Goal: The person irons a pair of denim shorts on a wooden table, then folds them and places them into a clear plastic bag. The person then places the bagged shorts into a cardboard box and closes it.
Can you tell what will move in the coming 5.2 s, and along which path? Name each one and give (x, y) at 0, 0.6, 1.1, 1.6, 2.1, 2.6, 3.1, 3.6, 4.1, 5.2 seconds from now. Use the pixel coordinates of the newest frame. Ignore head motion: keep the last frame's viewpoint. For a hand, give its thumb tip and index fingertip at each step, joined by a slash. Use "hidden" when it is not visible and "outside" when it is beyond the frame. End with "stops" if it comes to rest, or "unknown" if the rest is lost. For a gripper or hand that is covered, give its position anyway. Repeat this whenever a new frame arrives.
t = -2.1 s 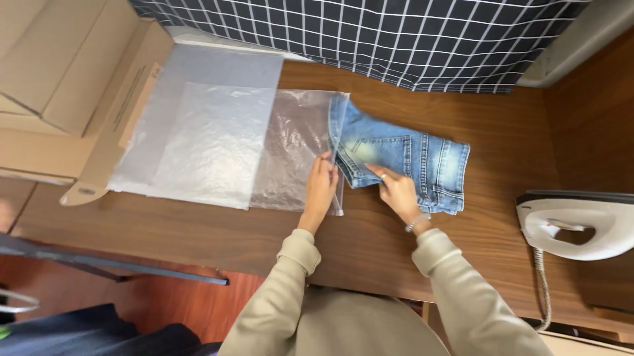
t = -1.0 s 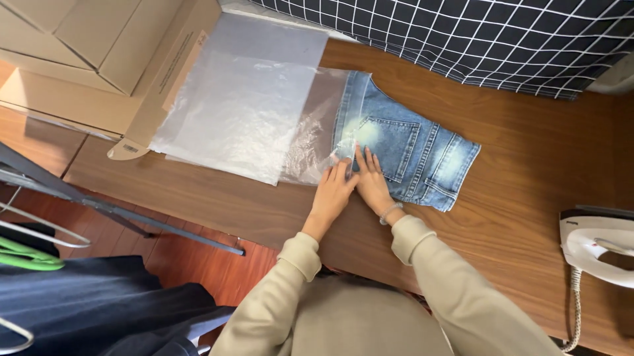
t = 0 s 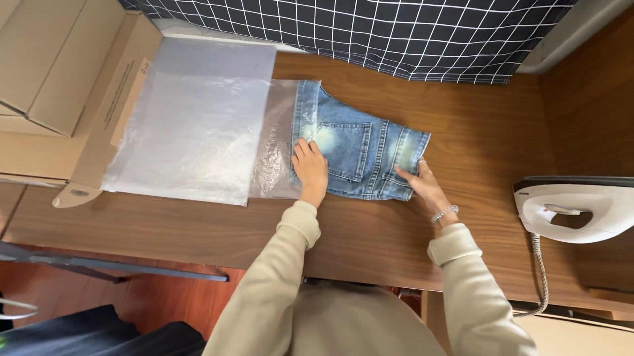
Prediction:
folded denim shorts: (357, 148) (364, 147) (317, 137) (378, 141) (422, 155) (367, 144) (330, 140) (295, 125) (283, 124) (282, 129)
clear plastic zip bag: (226, 138) (232, 136) (233, 141) (289, 141) (339, 137) (344, 134) (334, 136) (324, 132) (315, 133) (316, 143)
left hand: (322, 162)/(312, 151) (325, 150)/(327, 129) (320, 149)/(322, 119) (368, 149)/(377, 123) (414, 159)/(435, 140) (406, 171)/(429, 149) (335, 175)/(333, 167) (316, 195)/(315, 196) (292, 200)/(292, 199) (322, 229)/(326, 238)
right hand: (400, 168)/(417, 161) (406, 176)/(407, 168) (358, 159)/(359, 151) (416, 166)/(417, 159) (456, 182)/(458, 175) (397, 182)/(397, 172) (357, 173)/(350, 168) (327, 157)/(325, 154) (344, 169)/(337, 167) (322, 225)/(324, 237)

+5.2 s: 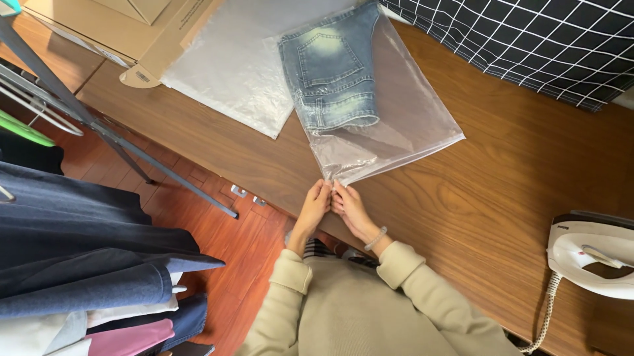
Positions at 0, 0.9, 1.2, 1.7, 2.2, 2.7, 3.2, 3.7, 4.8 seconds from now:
folded denim shorts: (330, 71) (330, 71) (335, 75) (335, 77) (339, 79) (339, 73) (340, 87) (334, 84) (244, 55)
clear plastic zip bag: (359, 99) (358, 99) (358, 103) (357, 107) (360, 102) (358, 84) (359, 98) (349, 93) (253, 72)
left hand: (333, 185)/(334, 195) (326, 177)/(326, 188) (299, 177)/(297, 190) (297, 151)/(298, 155) (289, 139)/(291, 139) (284, 132)/(283, 130) (290, 123)/(292, 137) (300, 103)/(296, 102) (295, 94)/(295, 90)
right hand: (335, 181)/(333, 192) (375, 168)/(373, 178) (453, 159)/(447, 170) (435, 127)/(427, 137) (437, 132)/(435, 135) (442, 122)/(438, 122) (442, 131)/(443, 140) (409, 127)/(412, 128) (410, 205)/(406, 200)

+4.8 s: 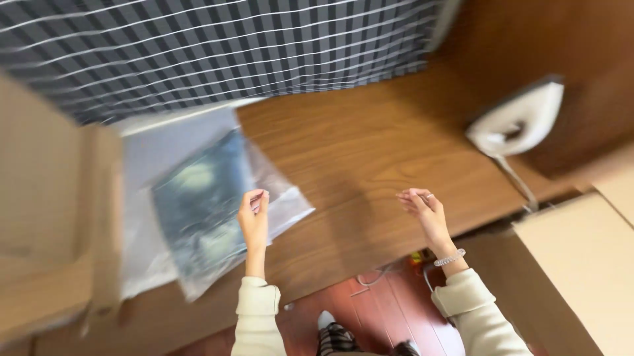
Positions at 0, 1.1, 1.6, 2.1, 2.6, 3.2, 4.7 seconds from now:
brown cardboard mailer box: (618, 195) (618, 195) (618, 195) (618, 195) (618, 195) outside outside
left hand: (266, 195)/(262, 192) outside outside outside outside outside outside
right hand: (412, 191)/(405, 191) outside outside outside outside outside outside

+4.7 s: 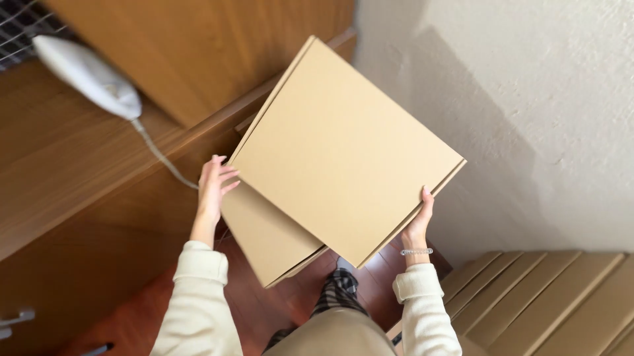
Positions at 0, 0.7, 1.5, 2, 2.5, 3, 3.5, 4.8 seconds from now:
brown cardboard mailer box: (346, 150) (116, 216) (34, 165) (4, 146) (7, 131) outside outside outside
left hand: (214, 155)/(224, 158) outside outside outside outside outside outside outside
right hand: (426, 181)/(418, 178) (89, 188)/(122, 184) (40, 156)/(56, 152) outside/(1, 136) outside/(32, 135) outside outside outside

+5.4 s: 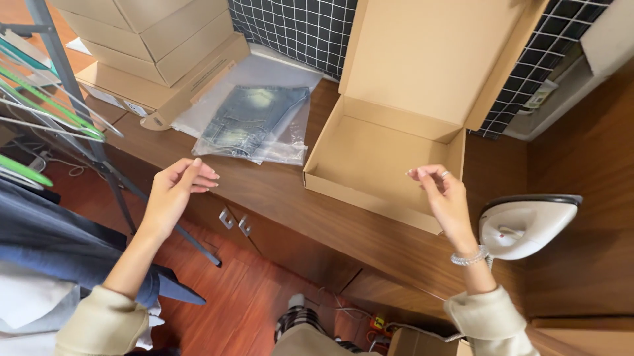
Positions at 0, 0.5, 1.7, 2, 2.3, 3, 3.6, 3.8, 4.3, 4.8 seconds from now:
folded denim shorts: (250, 119) (250, 119) (247, 109) (244, 87) (288, 62) (389, 153) (372, 153) (373, 156) (376, 153) (373, 148)
clear plastic zip bag: (260, 125) (260, 125) (259, 116) (254, 91) (300, 65) (399, 157) (382, 158) (382, 160) (385, 155) (386, 151)
left hand: (199, 160)/(213, 172) (206, 132)/(221, 141) (214, 110)/(206, 124) (205, 92)/(205, 103) (245, 96)/(246, 106) (355, 148)/(343, 157) (336, 151)/(328, 155) (337, 160)/(325, 160) (342, 195)/(350, 162) (351, 123)/(346, 112)
right hand: (420, 173)/(413, 174) (335, 136)/(330, 140) (294, 127)/(301, 135) (286, 79)/(288, 85) (350, 86)/(351, 90) (447, 171)/(448, 177) (427, 181)/(431, 189) (426, 192)/(432, 198) (389, 210)/(393, 168) (439, 151)/(446, 134)

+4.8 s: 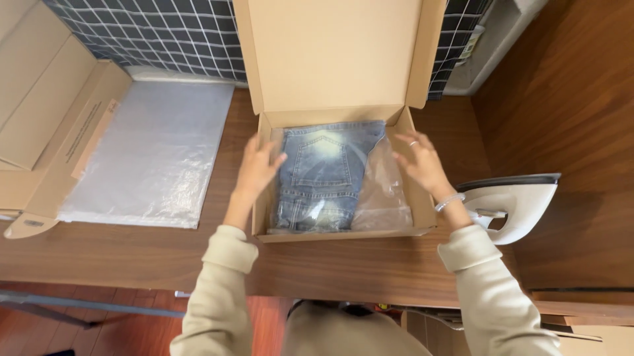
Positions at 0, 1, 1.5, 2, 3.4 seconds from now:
brown cardboard mailer box: (339, 136) (341, 137) (341, 185) (341, 190) (334, 166)
left hand: (285, 157)/(276, 143) (251, 129)/(262, 134) (244, 152)/(257, 152) (248, 206)/(250, 185) (261, 188)/(255, 196)
right hand: (394, 157)/(396, 136) (422, 130)/(419, 122) (449, 145)/(436, 134) (436, 204)/(439, 175) (412, 190)/(424, 196)

